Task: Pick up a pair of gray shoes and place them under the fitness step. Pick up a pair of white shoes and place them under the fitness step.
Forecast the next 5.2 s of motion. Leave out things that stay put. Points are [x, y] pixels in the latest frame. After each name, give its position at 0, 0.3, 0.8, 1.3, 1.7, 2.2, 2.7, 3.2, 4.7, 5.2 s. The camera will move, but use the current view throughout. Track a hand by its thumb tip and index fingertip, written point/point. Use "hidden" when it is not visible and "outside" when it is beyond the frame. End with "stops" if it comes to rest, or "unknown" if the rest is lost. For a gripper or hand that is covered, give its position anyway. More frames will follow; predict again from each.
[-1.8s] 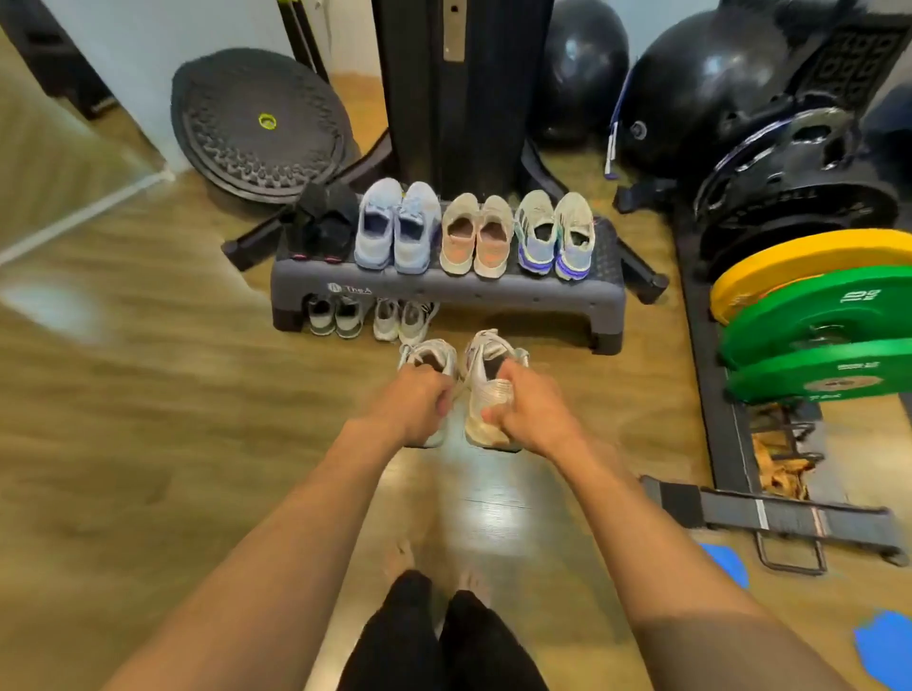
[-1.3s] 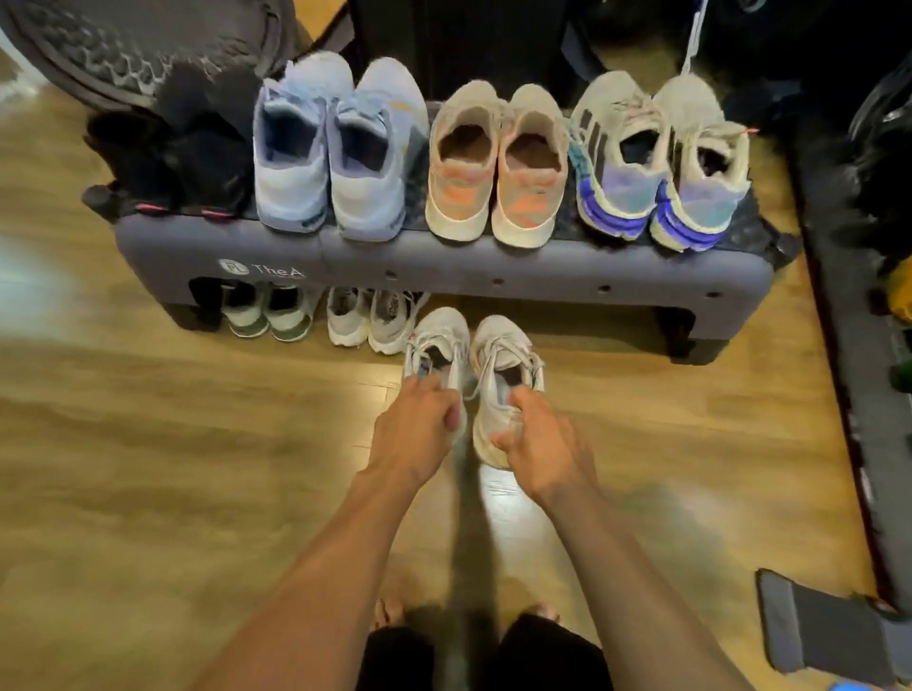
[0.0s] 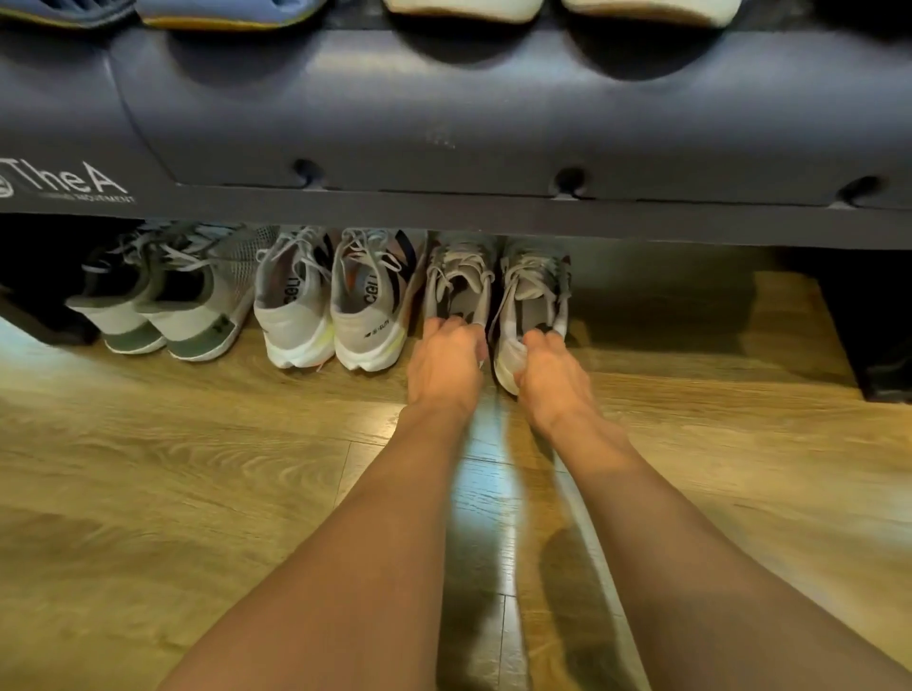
gray sneaker with red swoosh: [459, 295] [462, 240] [462, 240] hidden hidden hidden hidden hidden hidden hidden
gray sneaker with red swoosh: [532, 306] [555, 294] [555, 294] hidden hidden hidden hidden hidden hidden hidden
left hand: [461, 359]/[483, 355] [494, 339]/[505, 322] unknown

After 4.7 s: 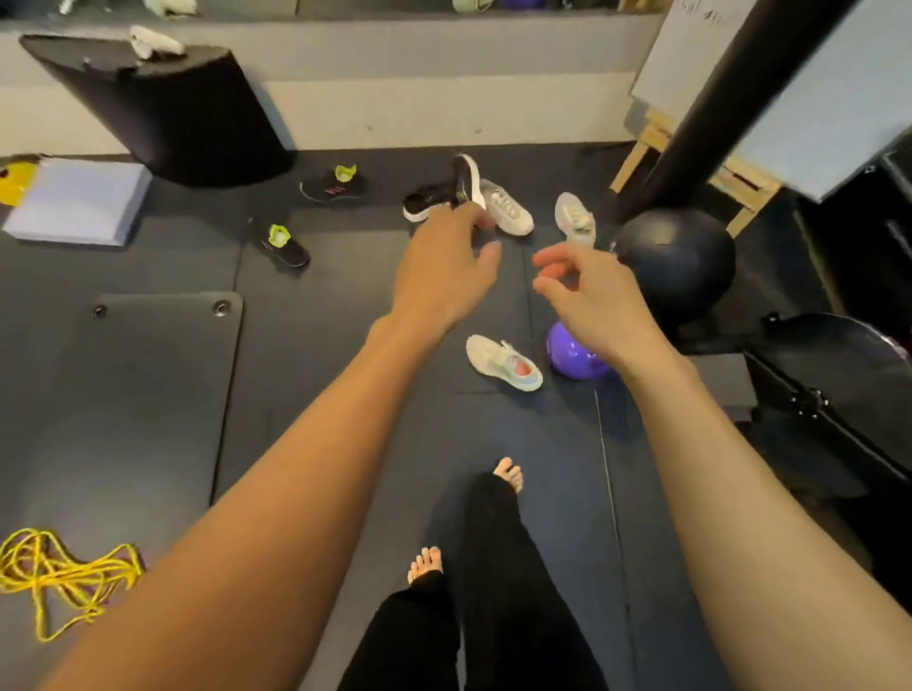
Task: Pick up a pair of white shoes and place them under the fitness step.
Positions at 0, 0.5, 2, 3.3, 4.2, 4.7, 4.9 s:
white sneaker with orange insole: [503, 362] [503, 362] [395, 250] [395, 282] [373, 176] outside outside
white sneaker with orange insole: [447, 242] [447, 242] [447, 242] [431, 248] [400, 142] outside outside
left hand: [495, 238]/[495, 224] [484, 309]/[484, 303] [383, 234]/[378, 225] [388, 283]/[392, 272] [365, 133]/[351, 139] outside outside
right hand: [539, 276]/[529, 257] [508, 328]/[503, 321] [416, 207]/[411, 209] [429, 243]/[434, 243] [392, 112]/[401, 117] outside outside

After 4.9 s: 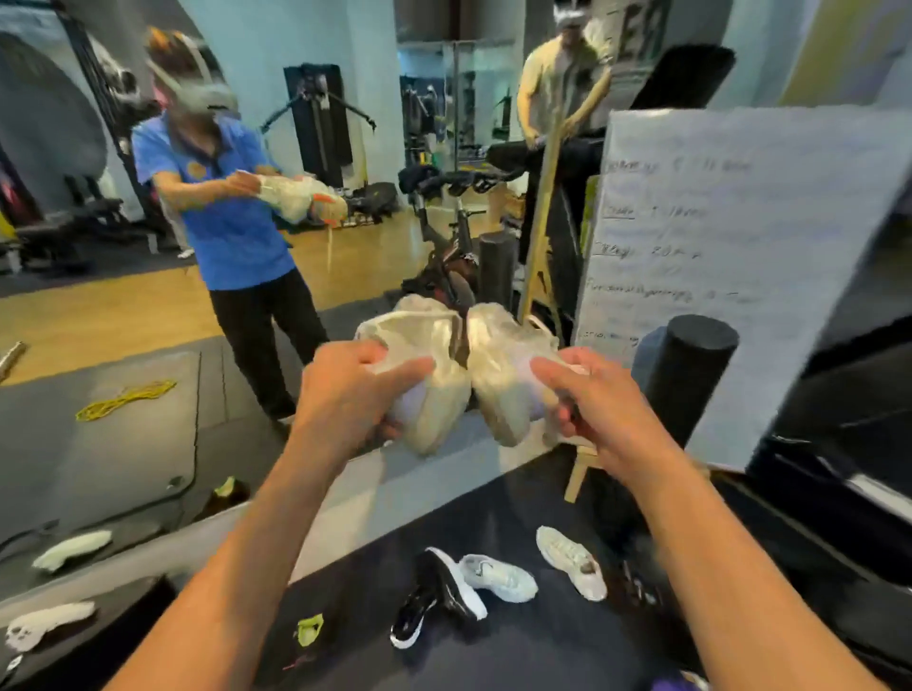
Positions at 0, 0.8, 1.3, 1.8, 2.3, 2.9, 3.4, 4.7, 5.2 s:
white sneaker with orange insole: [422, 370] outside hidden hidden hidden hidden hidden hidden hidden

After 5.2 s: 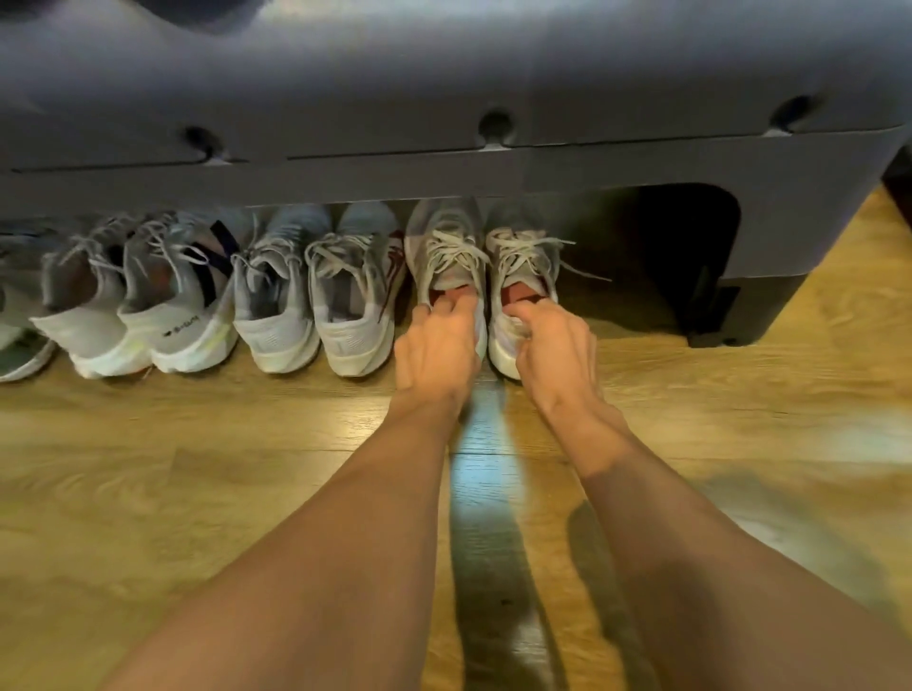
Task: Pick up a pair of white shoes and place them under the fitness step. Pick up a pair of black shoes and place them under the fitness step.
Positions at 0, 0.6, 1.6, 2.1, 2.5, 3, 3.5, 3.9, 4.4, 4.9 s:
left hand: [463, 334]/[465, 298] [487, 330]/[475, 296] unknown
right hand: [535, 343]/[504, 305] [510, 327]/[504, 293] unknown

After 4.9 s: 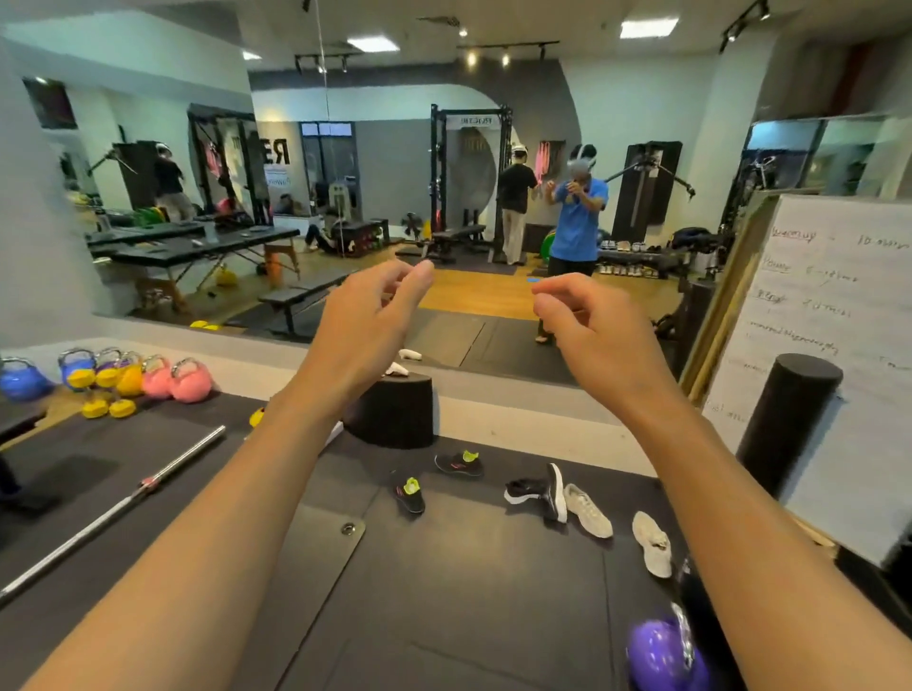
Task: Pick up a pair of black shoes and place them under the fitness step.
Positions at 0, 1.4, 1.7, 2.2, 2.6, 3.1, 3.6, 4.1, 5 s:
black sneaker with neon green collar: [409, 493] [409, 493] [409, 493] [409, 493] [404, 488] [407, 479] [415, 476] [410, 457] [359, 338]
black sneaker with neon green collar: [459, 463] [459, 463] [459, 463] [456, 464] [424, 473] [424, 470] [435, 475] [434, 452] [398, 306]
left hand: [428, 258]/[439, 286] [449, 387]/[447, 391] [457, 442]/[455, 438] [430, 468]/[418, 473] [425, 497]/[417, 491] [400, 466]/[404, 464] [418, 462]/[422, 455] [415, 439]/[418, 437] [381, 304]/[369, 300]
right hand: [539, 292]/[526, 282] [457, 397]/[455, 394] [456, 452]/[457, 454] [461, 463]/[461, 461] [424, 466]/[431, 468] [428, 465]/[429, 465] [430, 470]/[433, 466] [425, 439]/[424, 436] [396, 296]/[391, 292]

